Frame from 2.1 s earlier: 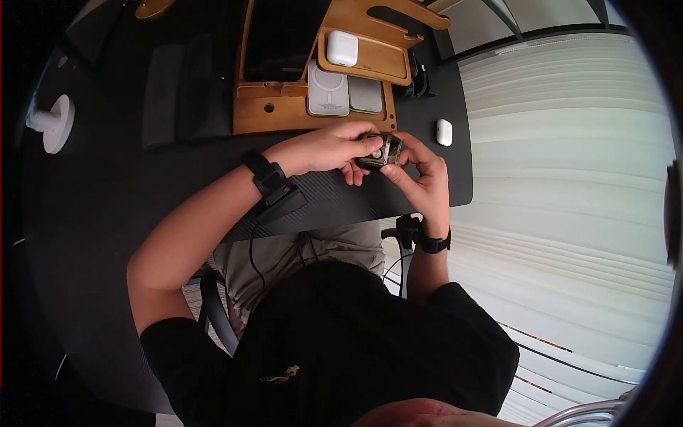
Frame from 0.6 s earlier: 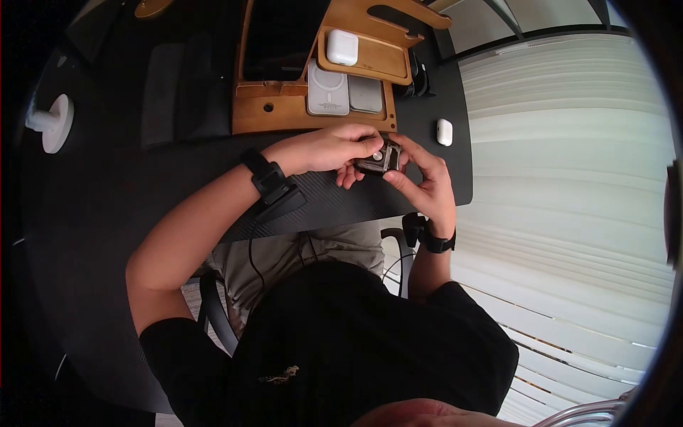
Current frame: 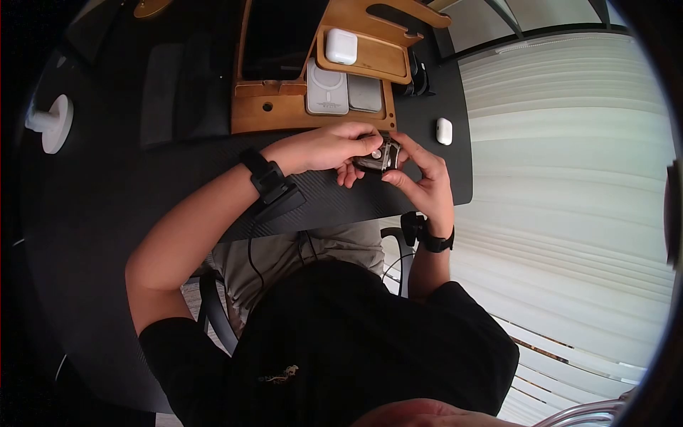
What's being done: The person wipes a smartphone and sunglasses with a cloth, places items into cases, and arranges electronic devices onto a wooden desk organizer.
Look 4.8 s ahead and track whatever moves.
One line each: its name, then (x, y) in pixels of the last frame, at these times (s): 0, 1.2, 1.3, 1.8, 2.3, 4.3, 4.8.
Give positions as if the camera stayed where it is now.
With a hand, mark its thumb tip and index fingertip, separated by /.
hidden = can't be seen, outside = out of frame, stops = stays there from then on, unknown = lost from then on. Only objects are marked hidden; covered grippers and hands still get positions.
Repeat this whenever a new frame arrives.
right hand: (379, 179)/(391, 134) (385, 177)/(399, 134) (381, 178)/(393, 136) (380, 180)/(391, 136) (379, 183)/(393, 135) (388, 178)/(396, 143) (394, 171)/(395, 143)

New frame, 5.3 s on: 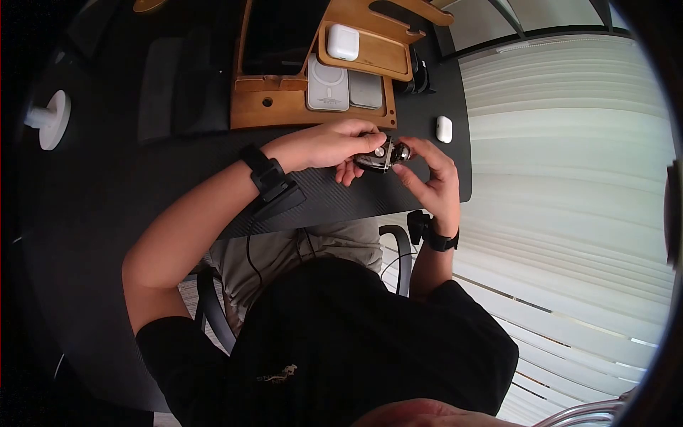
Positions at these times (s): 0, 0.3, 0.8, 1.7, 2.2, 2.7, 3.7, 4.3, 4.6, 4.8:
right hand: (395, 170)/(401, 139) (394, 170)/(401, 137) (387, 179)/(399, 134) (378, 183)/(392, 138) (381, 184)/(396, 139) (381, 183)/(395, 139) (383, 180)/(396, 140) (382, 185)/(397, 135) stops

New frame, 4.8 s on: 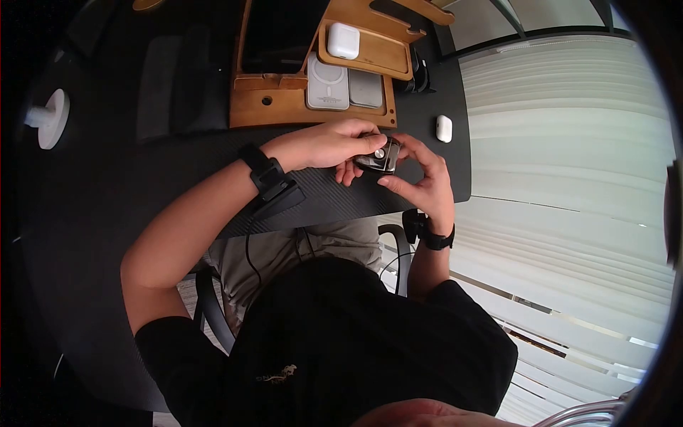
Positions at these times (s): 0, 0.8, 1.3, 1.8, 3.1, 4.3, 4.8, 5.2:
transparent dark earbuds case: (380, 155) (381, 136) (384, 55) (375, 47) stops
white oblong earbuds case: (443, 128) (443, 128) (443, 128) (443, 128) (405, 56) stops
black headphones: (417, 74) (417, 74) (417, 74) (417, 74) (417, 74) (431, 116) (388, 144) (389, 145)
left hand: (384, 137)/(378, 152) (381, 131)/(384, 119) (384, 120)/(387, 139) (383, 122)/(387, 140) (348, 173)/(358, 139) (408, 165)/(399, 118) (389, 134)/(385, 116) (377, 127)/(375, 120)
right hand: (378, 183)/(392, 136) (374, 154)/(396, 121) (378, 77)/(390, 36) (394, 68)/(407, 30) (401, 72)/(412, 42) (438, 120)/(445, 108) (401, 141)/(409, 118) (423, 137)/(414, 119)

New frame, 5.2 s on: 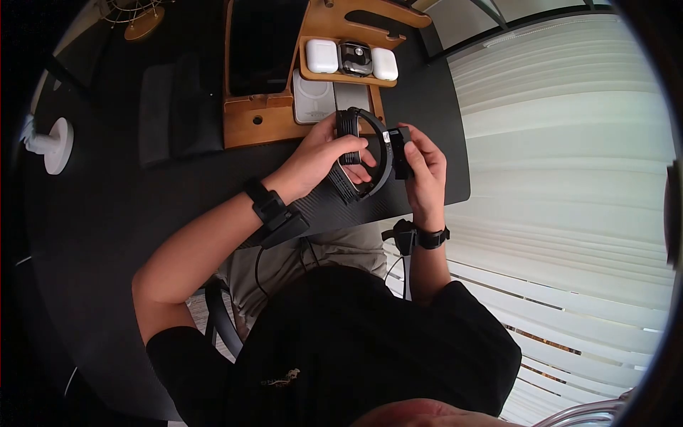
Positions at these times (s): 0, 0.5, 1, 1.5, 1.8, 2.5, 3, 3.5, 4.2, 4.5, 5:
black headphones: (374, 154) (371, 155) (368, 156) (367, 156) (368, 154) (391, 155) (415, 161) (408, 163) (388, 161) (408, 159) (407, 163)
left hand: (361, 137)/(361, 129) (358, 139)/(359, 134) (357, 138)/(360, 134) (356, 139)/(357, 133) (358, 140)/(358, 134) (368, 146)/(367, 131) (376, 178)/(371, 161) (363, 183)/(360, 172) (359, 167)/(358, 155) (363, 174)/(367, 159) (357, 183)/(367, 163)
right hand: (409, 142)/(400, 125) (398, 141)/(394, 125) (389, 145)/(391, 129) (394, 139)/(389, 129) (391, 137)/(388, 127) (402, 147)/(419, 121) (434, 152)/(446, 134) (419, 154)/(425, 138) (393, 166)/(403, 145) (427, 157)/(435, 136) (428, 165)/(435, 142)

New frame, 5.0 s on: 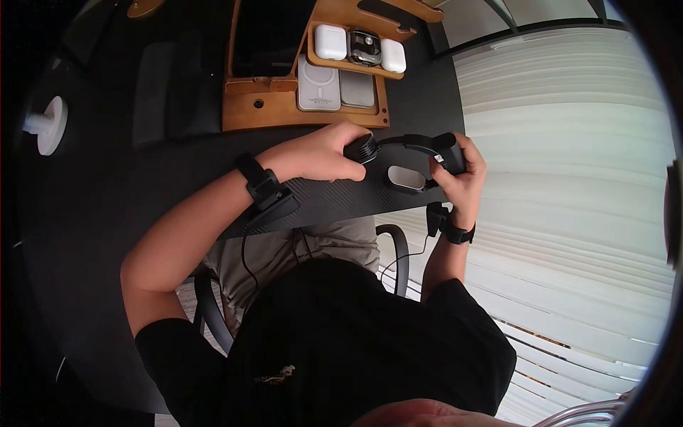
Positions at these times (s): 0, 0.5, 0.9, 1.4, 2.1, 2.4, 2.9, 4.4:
black headphones: (411, 157) (405, 155) (410, 148) outside outside outside outside (469, 0)
left hand: (359, 174)/(369, 155) (363, 157)/(362, 139) (358, 137)/(365, 114) (390, 2)/outside outside outside outside outside
right hand: (431, 161)/(440, 138) (421, 163)/(425, 147) (425, 156)/(436, 142) (473, 17)/outside (530, 3)/outside outside outside outside

